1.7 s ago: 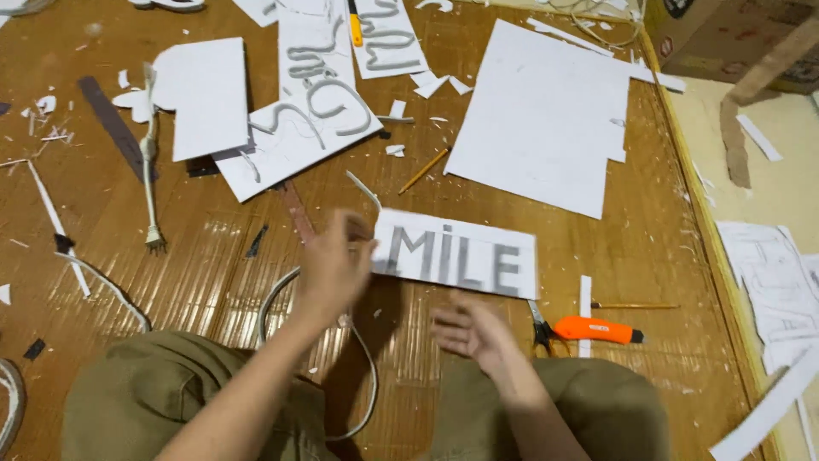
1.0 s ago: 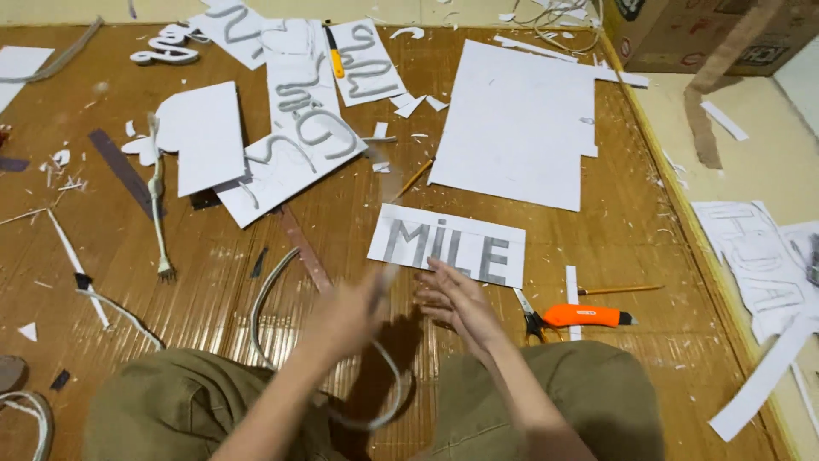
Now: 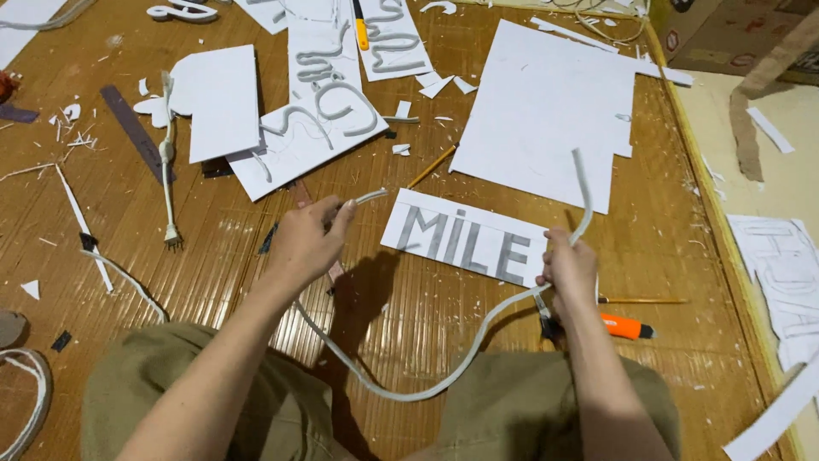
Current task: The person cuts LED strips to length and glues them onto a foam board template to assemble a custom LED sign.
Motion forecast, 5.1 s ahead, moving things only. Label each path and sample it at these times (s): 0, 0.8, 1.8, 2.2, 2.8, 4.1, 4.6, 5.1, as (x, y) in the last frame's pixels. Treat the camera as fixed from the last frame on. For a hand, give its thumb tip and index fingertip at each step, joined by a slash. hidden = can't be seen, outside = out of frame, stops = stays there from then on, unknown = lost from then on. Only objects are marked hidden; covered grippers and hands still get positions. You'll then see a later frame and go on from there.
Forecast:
white flexible LED strip: (438, 388) (440, 381) (429, 338) (420, 320) (488, 238) (448, 227) (431, 245) (413, 263)
foam board template lettered MILE: (467, 238) (467, 238) (432, 265) stops
left hand: (353, 210)/(350, 217) (362, 239)/(366, 235) (369, 251)/(376, 244) (353, 224)/(361, 225) (359, 256)/(362, 249) (351, 280)/(364, 270) stops
right hand: (553, 229)/(551, 238) (560, 250)/(628, 243) (435, 257)/(453, 228) (348, 329)/(348, 328) (468, 232)/(463, 220) (455, 237)/(449, 225) (443, 258)/(439, 252) (421, 286)/(420, 283)

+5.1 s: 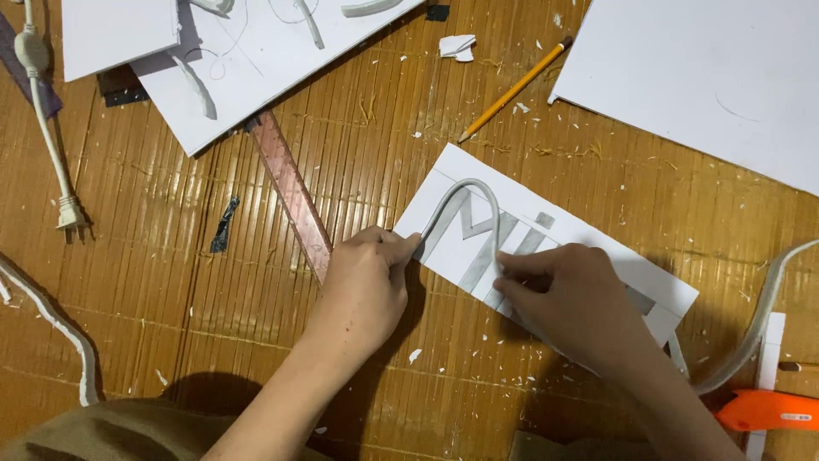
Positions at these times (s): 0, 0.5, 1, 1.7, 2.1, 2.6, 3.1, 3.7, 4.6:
white flexible LED strip: (496, 243) (469, 260) (466, 262) (528, 255) (536, 244) (537, 237) (536, 234) (535, 229) (518, 250)
left hand: (396, 262)/(416, 240) (398, 259)/(422, 242) (402, 260)/(426, 245) (404, 273)/(422, 244) (408, 273)/(424, 248) (408, 267)/(425, 250) (404, 266)/(424, 248) (406, 270)/(426, 246) (412, 268)/(429, 247)
right hand: (507, 294)/(502, 273) (486, 306)/(471, 286) (482, 301)/(469, 285) (534, 276)/(523, 215) (548, 255)/(533, 215) (551, 249)/(534, 213) (553, 250)/(533, 212) (551, 244)/(534, 210) (533, 272)/(514, 229)

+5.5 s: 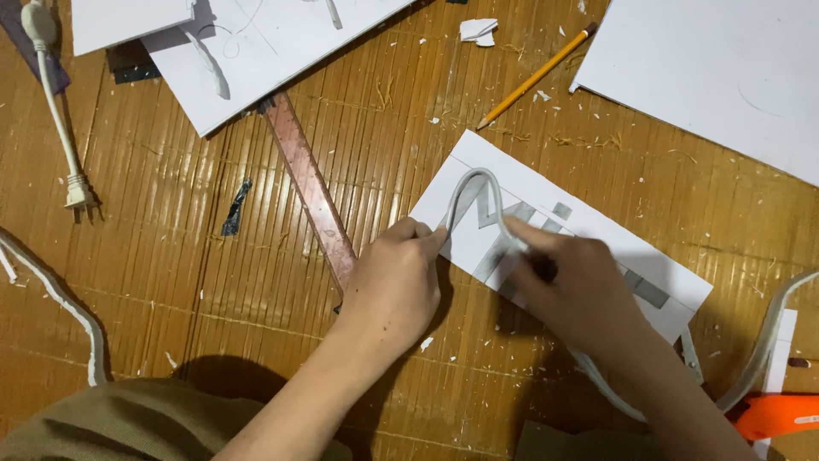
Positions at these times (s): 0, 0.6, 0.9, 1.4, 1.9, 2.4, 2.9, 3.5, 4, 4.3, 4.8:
white flexible LED strip: (509, 238) (530, 190) (543, 234) (646, 459) outside (664, 457) (670, 453) (542, 277) (548, 274) (562, 258) (569, 249)
foam board template lettered MILE: (557, 254) (557, 254) (557, 254) (557, 254) (557, 254) (557, 254) (557, 254) (534, 348) (599, 368) (617, 369) (617, 369)
translucent glue bottle with nozzle: hidden hidden outside outside outside outside (307, 215) (331, 206) stops
left hand: (424, 256)/(442, 235) (468, 258)/(480, 239) (469, 253)/(496, 225) outside outside outside (359, 242)/(311, 177) (391, 306)/(390, 286) (444, 349)/(453, 322) (449, 347)/(458, 325) (446, 347)/(461, 325)
right hand: (517, 267)/(503, 226) (511, 249)/(512, 204) (545, 235)/(544, 224) (639, 305)/(618, 297) (619, 340)/(620, 309) (717, 330)/(719, 289) (636, 269)/(623, 233) (589, 290)/(540, 259) (533, 267)/(546, 260) (528, 256)/(562, 238) (526, 245)/(565, 233)

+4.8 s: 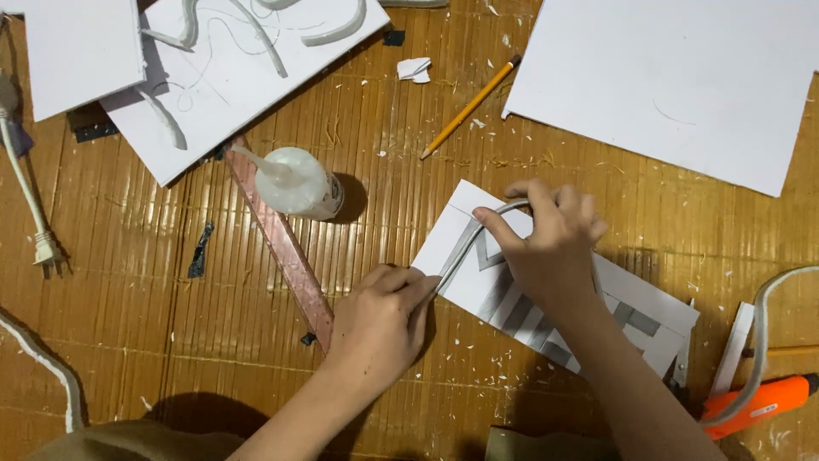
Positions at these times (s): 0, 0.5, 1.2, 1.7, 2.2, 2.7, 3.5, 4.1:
white flexible LED strip: (514, 205) (501, 203) (487, 219) (483, 229) stops
left hand: (417, 301)/(429, 281) (430, 302)/(438, 284) (430, 311)/(437, 279) (432, 309)/(437, 281) (434, 306)/(441, 277) (436, 289)/(443, 276) (435, 299)/(440, 291) (433, 300)/(430, 296)
right hand: (480, 207)/(511, 193) (479, 214)/(500, 196) (498, 205)/(505, 195) (489, 221)/(499, 209) (487, 220)/(497, 208) stops

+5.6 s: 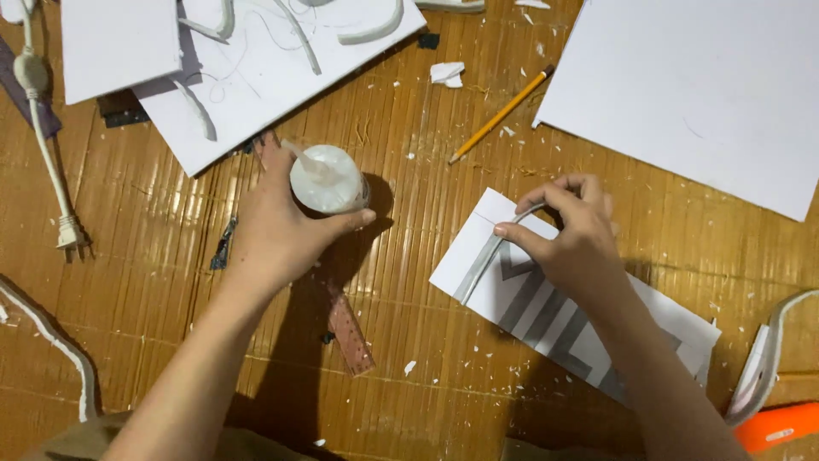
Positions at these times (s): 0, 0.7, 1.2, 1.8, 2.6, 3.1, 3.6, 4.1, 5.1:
translucent glue bottle with nozzle: (329, 181) (368, 213) (386, 221) (386, 220) (315, 169) stops
left hand: (369, 221)/(312, 162) (350, 221)/(387, 183) (364, 224)/(402, 190) (365, 223)/(401, 191) (360, 191)/(300, 140) (450, 270)/(418, 233) (446, 303)/(442, 294) (441, 305)/(442, 301) (450, 307)/(446, 297)
right hand: (501, 228)/(524, 214) (498, 230)/(521, 217) (496, 230)/(521, 216) (500, 226)/(525, 213) (500, 227)/(525, 214) (488, 227)/(510, 219) (487, 222)/(510, 210) (486, 222)/(507, 209) (483, 229)/(512, 209)

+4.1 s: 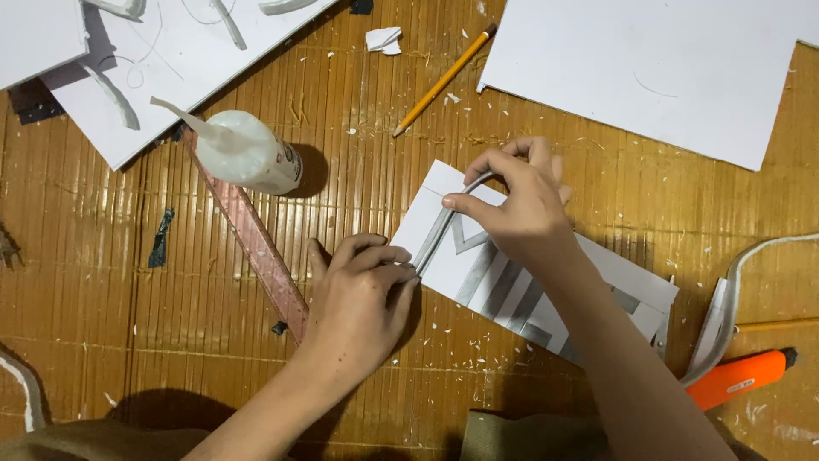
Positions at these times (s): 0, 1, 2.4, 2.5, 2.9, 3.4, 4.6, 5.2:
white flexible LED strip: (475, 183) (478, 183) (486, 179) (484, 176) (482, 175) (479, 180) (556, 212) (563, 213)
left hand: (407, 288)/(409, 283) (417, 289)/(413, 280) (423, 288)/(420, 281) (424, 290)/(420, 282) (424, 294)/(420, 282) (425, 291)/(421, 284) (432, 296)/(426, 292) (435, 297)/(428, 282)
right hand: (449, 200)/(470, 185) (447, 207)/(477, 185) (455, 205)/(492, 176) (450, 199)/(487, 174) (450, 189)/(492, 157) (449, 197)/(484, 163) (452, 283)/(481, 186) (449, 277)/(483, 180)

